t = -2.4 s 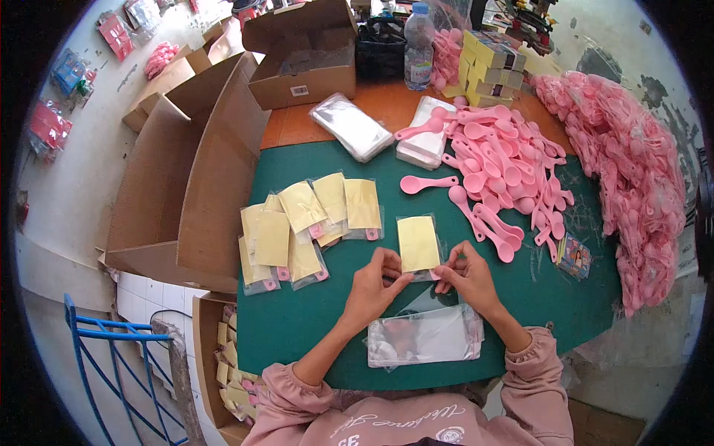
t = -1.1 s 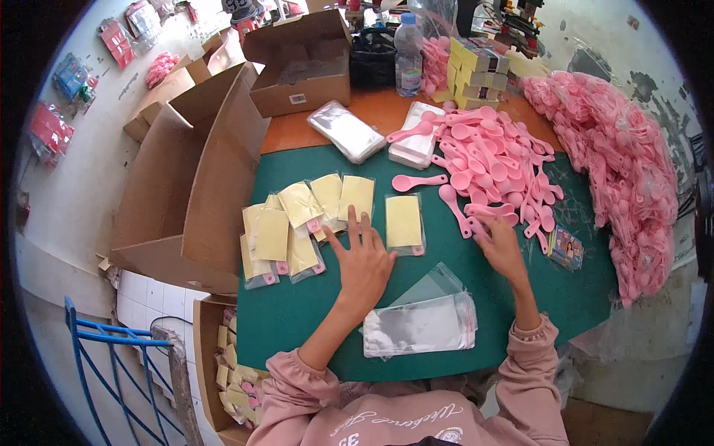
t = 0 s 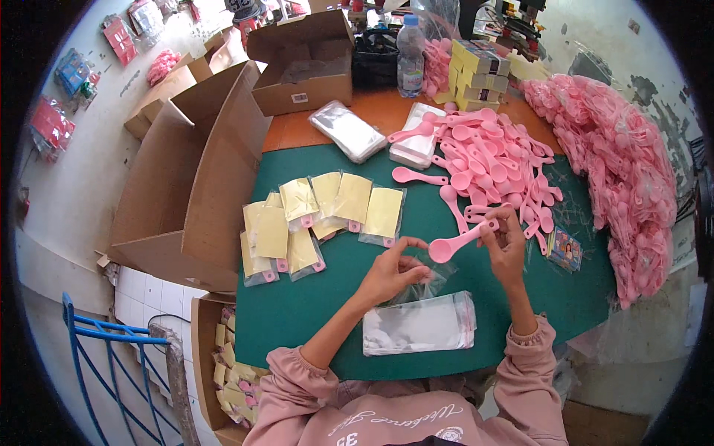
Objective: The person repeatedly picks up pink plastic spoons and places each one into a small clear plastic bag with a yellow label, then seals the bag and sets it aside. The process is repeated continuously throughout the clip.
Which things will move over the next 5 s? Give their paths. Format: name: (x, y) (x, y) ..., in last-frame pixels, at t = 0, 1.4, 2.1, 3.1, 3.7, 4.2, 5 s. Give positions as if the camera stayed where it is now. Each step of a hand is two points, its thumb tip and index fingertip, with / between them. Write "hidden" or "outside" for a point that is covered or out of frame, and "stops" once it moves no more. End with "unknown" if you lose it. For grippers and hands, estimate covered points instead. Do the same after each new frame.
pink plastic spoon: (460, 242) (401, 282) (401, 285) (395, 294) (421, 282) (425, 239) (438, 233)
clear plastic bag: (427, 279) (424, 256) (408, 270) (415, 283) (426, 271) (420, 224) (427, 218)
printed card with yellow back: hidden (565, 246) (472, 248) (439, 274) (425, 265) (421, 209) (427, 206)
left hand: (425, 268)/(424, 250) (407, 238)/(423, 251) (424, 239)/(430, 251) (434, 263)/(440, 246) (409, 275)/(420, 251) (411, 257)/(402, 235) (407, 262)/(403, 238)
right hand: (483, 225)/(486, 217) (583, 239)/(588, 247) (498, 236)/(495, 228) (441, 269)/(446, 260) (451, 273)/(459, 270) (438, 265)/(431, 245) (425, 275)/(427, 266)

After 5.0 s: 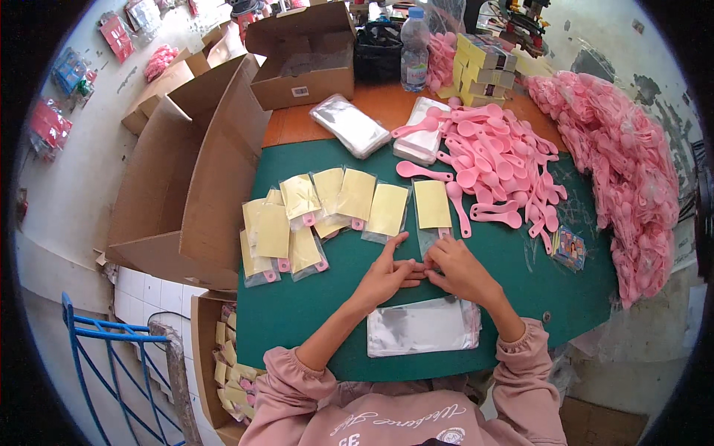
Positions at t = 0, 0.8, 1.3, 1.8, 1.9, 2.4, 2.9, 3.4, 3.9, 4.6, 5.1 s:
pink plastic spoon: (443, 232) (440, 246) (442, 245) (442, 254) (440, 256) (439, 258) (429, 239) hidden hidden hidden hidden
clear plastic bag: (433, 217) (434, 229) (433, 230) (430, 231) (429, 232) (428, 233) (419, 218) (400, 184) hidden hidden hidden
printed card with yellow back: (432, 204) (433, 215) (431, 220) (430, 225) (428, 227) (427, 228) (419, 213) (400, 180) hidden hidden hidden
bunch of yellow spoon packets: (301, 217) (301, 217) (301, 217) (301, 217) (301, 217) (301, 217) (301, 217) (319, 209) (322, 207) (316, 234) (324, 242)
left hand: (411, 261)/(407, 236) (418, 262)/(428, 262) (417, 260)/(426, 254) (421, 269)/(416, 263) (420, 268)/(415, 262) (415, 261)/(409, 256) (379, 238)/(376, 215) (296, 218)/(272, 198) (281, 192)/(291, 192) (308, 217)/(321, 209) (314, 224)/(331, 217)
right hand: (429, 274)/(432, 265) (578, 191)/(580, 190) (448, 263)/(450, 248) (448, 261)/(452, 255) (448, 257)/(450, 255) (447, 254)/(451, 248) (437, 236)/(436, 218) (398, 203)/(408, 180) (343, 179)/(367, 161) (324, 230)/(344, 201) (330, 244)/(362, 193)

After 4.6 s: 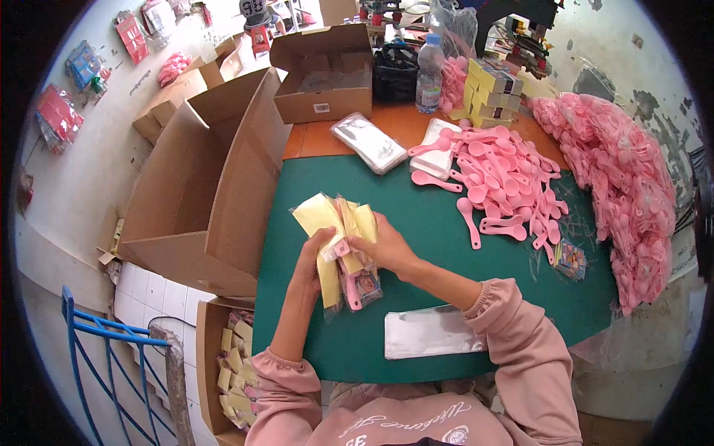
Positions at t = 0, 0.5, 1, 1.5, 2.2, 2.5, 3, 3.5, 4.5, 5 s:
bunch of yellow spoon packets: (338, 243) (345, 251) (341, 256) (230, 324) (245, 377) hidden hidden hidden hidden hidden
sealed spoon packet with colorful card: hidden hidden hidden (257, 315) (257, 315) (257, 315) (226, 343) hidden hidden hidden
pink plastic spoon: (435, 181) (435, 181) (435, 181) (435, 181) (435, 181) (435, 181) (435, 181) (435, 181) (437, 201) hidden
left hand: (330, 227)/(341, 221) (336, 234)/(350, 229) (329, 240)/(344, 233) (212, 321)/(235, 294) (219, 386)/(225, 393) (213, 317)/(215, 320) (224, 329)/(224, 319) (223, 360)/(212, 353) (426, 304)/(426, 283) (442, 312)/(442, 299)
right hand: (344, 240)/(362, 214) (350, 253)/(380, 207) (353, 246)/(363, 193) (407, 250)/(394, 227) (490, 265)/(472, 253) (488, 270)/(472, 258) (512, 258)/(502, 247) (440, 147)/(432, 140) (445, 201)/(445, 195) (488, 219)/(494, 199)

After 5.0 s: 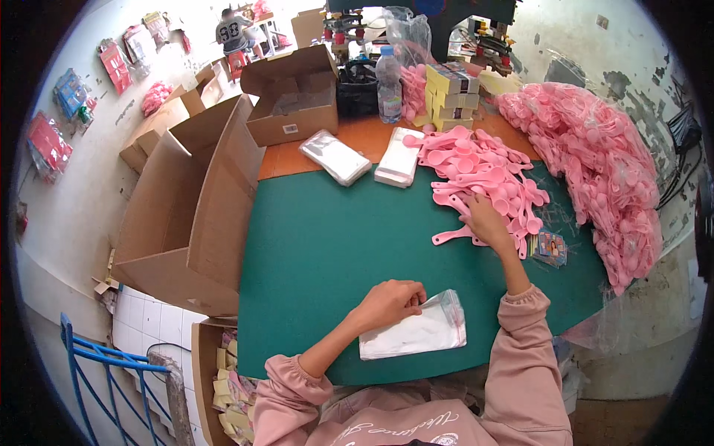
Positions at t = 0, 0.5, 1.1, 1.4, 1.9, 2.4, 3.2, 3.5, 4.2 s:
pink plastic spoon: hidden (477, 245) (455, 283) (442, 236) (439, 249) (416, 253) (363, 272) (367, 273) (368, 277)
clear plastic bag: (414, 329) (414, 321) (410, 290) (399, 273) (400, 271) (410, 261) (385, 250) (387, 256) (388, 266)
printed card with yellow back: hidden hidden hidden hidden hidden hidden (557, 247) (497, 208) (424, 248)
left hand: (420, 312)/(419, 299) (421, 306)/(423, 294) (407, 286)/(405, 280) (405, 267)/(403, 258) (408, 266)/(406, 255) (408, 246)/(421, 256) (379, 231)/(396, 243) (389, 234)/(403, 248) (394, 241)/(402, 255)
right hand: (461, 217)/(465, 197) (470, 224)/(465, 212) (455, 264)/(455, 255) (472, 224)/(469, 220) (464, 232)/(462, 225) (449, 228)/(444, 223) (576, 242)/(583, 241) (520, 205)/(525, 202) (441, 236)/(449, 233)

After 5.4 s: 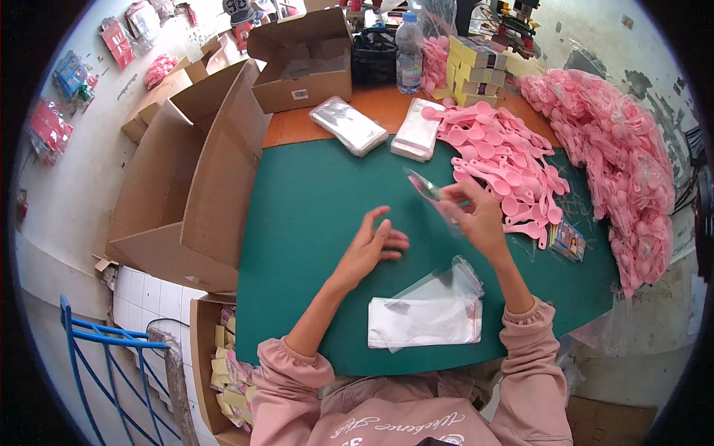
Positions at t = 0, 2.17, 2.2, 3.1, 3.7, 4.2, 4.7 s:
pink plastic spoon: (426, 191) (424, 239) (425, 240) (427, 245) (371, 209) stops
clear plastic bag: (435, 201) (415, 218) (415, 218) (415, 221) (379, 187) stops
printed card with yellow back: (425, 186) (415, 211) (415, 212) (415, 216) (381, 183) stops
pink plastic spoon: (479, 212) (479, 212) (479, 212) (479, 212) (464, 199) (466, 230) (455, 234)
left hand: (390, 224)/(382, 204) (398, 252)/(398, 240) (400, 252)/(398, 242) (401, 247)/(399, 236) (430, 259)/(430, 238) (430, 257)/(434, 249) (430, 252)/(432, 236)
right hand: (438, 213)/(441, 201) (433, 251)/(437, 242) (434, 250)/(438, 242) (434, 239)/(433, 228) (471, 215)/(464, 194) (482, 212)/(483, 201) (472, 220)/(477, 209)

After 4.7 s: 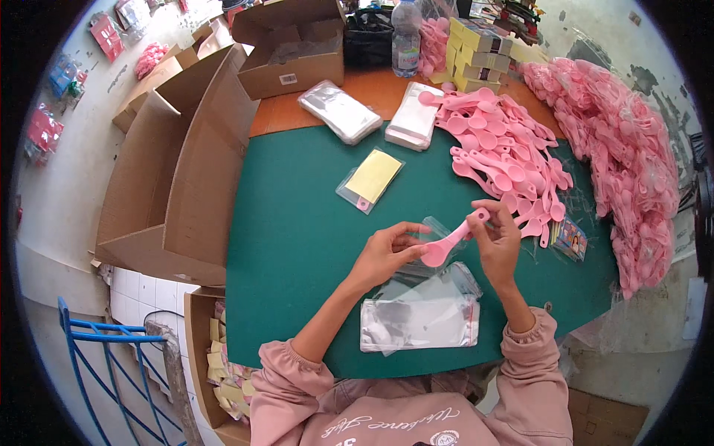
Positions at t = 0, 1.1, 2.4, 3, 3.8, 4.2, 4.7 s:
pink plastic spoon: (452, 240) (379, 267) (384, 287) (430, 245) hidden hidden (423, 237)
clear plastic bag: (424, 254) (406, 240) (408, 279) (437, 235) (420, 206) (418, 214) (415, 221)
printed card with yellow back: hidden (573, 238) (428, 271) (425, 228) (421, 193) (418, 203) (415, 205)
left hand: (425, 249)/(427, 232) (402, 217)/(419, 229) (424, 251)/(425, 220) (403, 249)/(408, 218) (397, 243)/(398, 218) (399, 246)/(403, 221) (403, 247)/(420, 248)
right hand: (470, 218)/(476, 205) (587, 234)/(594, 238) (440, 260)/(433, 245) (454, 236)/(456, 232) (407, 254)/(411, 243) (413, 271)/(416, 264) (556, 182)/(561, 163)

